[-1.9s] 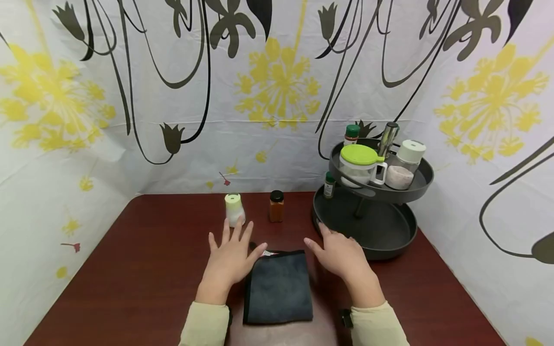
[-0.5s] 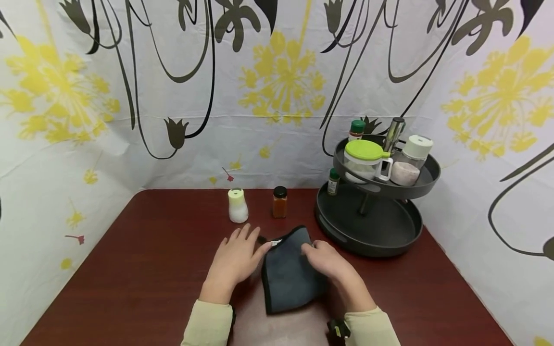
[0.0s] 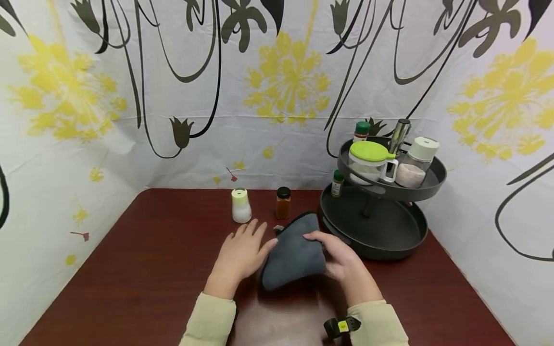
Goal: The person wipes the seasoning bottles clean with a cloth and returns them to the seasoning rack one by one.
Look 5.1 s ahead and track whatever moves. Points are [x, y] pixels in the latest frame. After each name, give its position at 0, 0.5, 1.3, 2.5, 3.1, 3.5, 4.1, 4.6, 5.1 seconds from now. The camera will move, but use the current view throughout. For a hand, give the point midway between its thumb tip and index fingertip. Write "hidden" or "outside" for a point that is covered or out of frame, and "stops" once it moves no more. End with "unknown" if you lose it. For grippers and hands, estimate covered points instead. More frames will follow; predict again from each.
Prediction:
dark gray cloth: [293, 254] [309, 230] [308, 230] [306, 225] [276, 222] [275, 227] [274, 231] [279, 227] [279, 231]
white shaker with pale yellow cap: [241, 206] [241, 203] [243, 205] [274, 238] hidden hidden [270, 258] [271, 253] [275, 258]
left hand: [275, 232] [249, 205] [248, 202] [284, 235] [278, 247] [276, 243] [276, 245] [282, 248] [286, 254]
right hand: [307, 235] [331, 214] [325, 216] [318, 211] [281, 226] [280, 229] stops

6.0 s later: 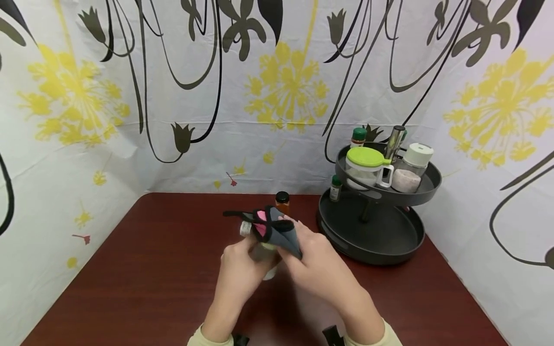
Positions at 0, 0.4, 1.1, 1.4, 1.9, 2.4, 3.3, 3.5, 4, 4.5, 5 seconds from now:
white shaker with pale yellow cap: [267, 254] [271, 255] [265, 245] [263, 246] [260, 248] [268, 244] [263, 245] [262, 245] [259, 247] [265, 243] [265, 241]
left hand: [280, 246] [282, 248] [279, 235] [278, 243] [272, 234] [282, 241] [275, 240] [272, 245] [271, 238] [273, 243] [276, 243]

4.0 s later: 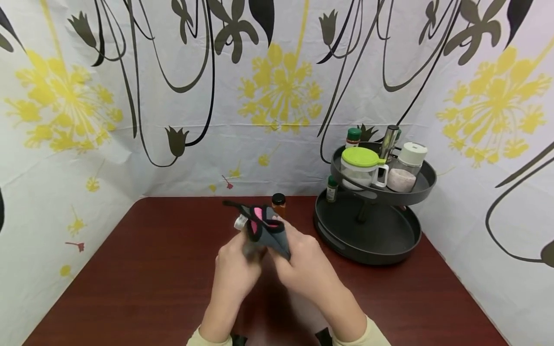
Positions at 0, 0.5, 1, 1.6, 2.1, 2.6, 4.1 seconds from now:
dark gray cloth: [268, 229] [272, 227] [271, 223] [272, 222] [265, 226] [261, 238] [269, 228]
left hand: [267, 241] [269, 246] [271, 246] [273, 244] [271, 252] stops

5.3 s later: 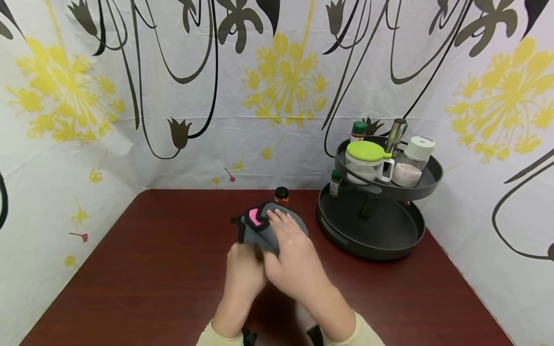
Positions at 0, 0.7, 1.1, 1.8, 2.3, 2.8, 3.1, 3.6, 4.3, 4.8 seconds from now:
dark gray cloth: [263, 229] [290, 228] [293, 226] [293, 222] [295, 222] [293, 224] [292, 233] [291, 215] [291, 221] [285, 234]
white shaker with pale yellow cap: hidden [266, 230] [274, 233] [271, 229] [277, 233] [272, 231] [273, 232] [272, 230] [272, 228] [265, 228]
left hand: [271, 245] [270, 220] [278, 222] [276, 221] [282, 224] [277, 222] [278, 221] [280, 221] [277, 218] [270, 217]
right hand: [270, 228] [286, 221] [293, 216] [291, 223] [303, 207] [295, 218] [294, 222] [300, 206] [297, 211] [288, 224]

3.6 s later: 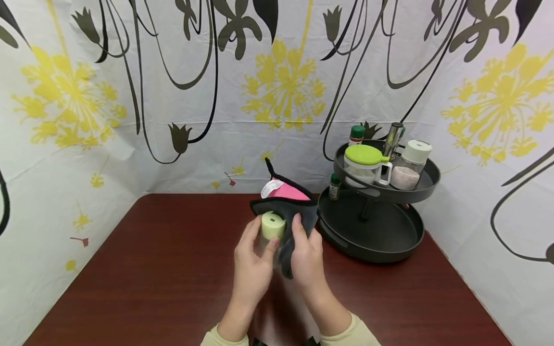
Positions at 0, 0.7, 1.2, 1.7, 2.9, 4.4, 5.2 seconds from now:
dark gray cloth: [290, 218] [291, 225] [285, 237] [290, 217] [294, 233] [287, 243] [290, 231]
left hand: [279, 224] [276, 222] [269, 220] [278, 221] [278, 224] [273, 228] [274, 219]
right hand: [299, 209] [297, 215] [287, 227] [298, 210] [297, 219] [289, 229] [290, 223]

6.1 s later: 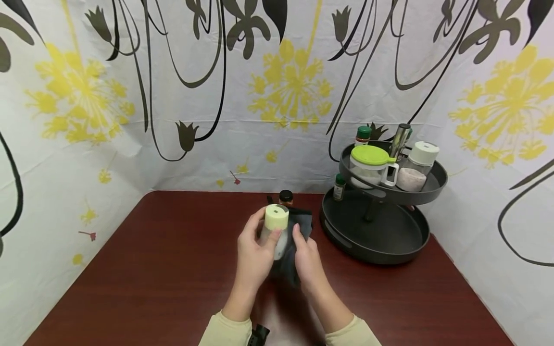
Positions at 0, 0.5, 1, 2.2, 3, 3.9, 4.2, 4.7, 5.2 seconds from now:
dark gray cloth: [293, 238] [298, 213] [291, 241] [297, 232] [295, 234] [292, 241] [296, 218] [294, 228] [298, 222]
right hand: [295, 224] [308, 203] [293, 229] [296, 226] [296, 227] [295, 226] [305, 206] [295, 222] [303, 210]

